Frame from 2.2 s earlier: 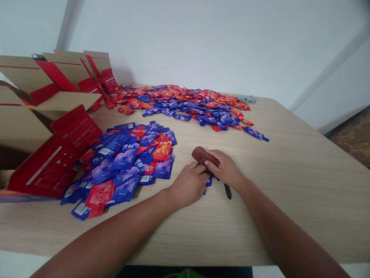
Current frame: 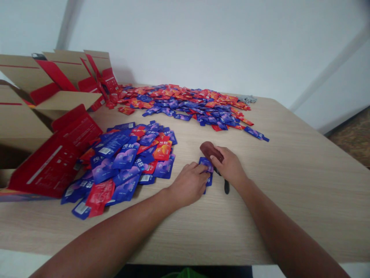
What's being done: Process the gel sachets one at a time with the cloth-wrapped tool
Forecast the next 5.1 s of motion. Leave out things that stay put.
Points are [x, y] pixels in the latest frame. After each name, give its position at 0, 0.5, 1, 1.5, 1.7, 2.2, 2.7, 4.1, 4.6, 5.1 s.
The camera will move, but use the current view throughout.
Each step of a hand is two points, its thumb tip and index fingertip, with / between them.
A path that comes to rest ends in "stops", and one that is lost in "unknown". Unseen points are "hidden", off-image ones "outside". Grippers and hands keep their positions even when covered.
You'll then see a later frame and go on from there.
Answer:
brown cloth-wrapped tool with black handle: [214, 156] [208, 160] [208, 160] [213, 156] [214, 156] [212, 156] [209, 156] stops
purple gel sachet: [208, 171] [208, 181] [209, 181] [207, 171] [207, 172] [208, 174] [207, 177] [208, 180] stops
right hand: [212, 156]/[211, 148] [207, 163]/[202, 153] [207, 162]/[203, 152] [212, 157]/[210, 149] [212, 157]/[211, 149] [211, 157]/[210, 147] [210, 158]/[208, 148] [209, 159]/[206, 148] stops

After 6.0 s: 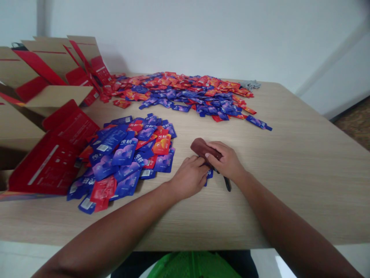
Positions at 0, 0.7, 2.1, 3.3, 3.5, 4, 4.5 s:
brown cloth-wrapped tool with black handle: [208, 153] [215, 147] [213, 149] [206, 155] [206, 155] [213, 149] [209, 157]
purple gel sachet: [209, 174] [207, 164] [207, 164] hidden hidden [204, 159] hidden
left hand: [206, 175]/[211, 172] [202, 175]/[211, 170] [200, 170]/[203, 163] [202, 168]/[200, 162] [202, 167]/[200, 161] [202, 167]/[200, 161] [201, 164]/[194, 142]
right hand: [209, 154]/[205, 145] [214, 149]/[212, 140] [213, 150]/[210, 141] [206, 159]/[201, 149] [205, 160]/[200, 151] [213, 152]/[209, 140] [207, 161]/[200, 151]

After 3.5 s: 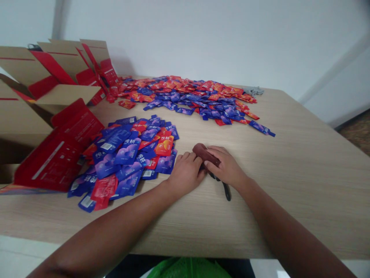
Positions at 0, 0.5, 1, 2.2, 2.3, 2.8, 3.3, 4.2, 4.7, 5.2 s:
brown cloth-wrapped tool with black handle: [209, 158] [216, 152] [211, 160] [212, 161] [211, 163] [213, 158] [215, 155] [216, 154] [211, 160] [212, 157]
left hand: [204, 170]/[202, 164] [204, 170]/[202, 164] [203, 167]/[196, 144] stops
right hand: [207, 163]/[203, 153] [215, 155]/[212, 144] [209, 165]/[203, 154] [210, 163]/[204, 156] [208, 166]/[202, 159] [211, 161]/[206, 154] [213, 157]/[209, 150] [214, 157]/[210, 149] [208, 163]/[203, 153] [210, 161]/[205, 152]

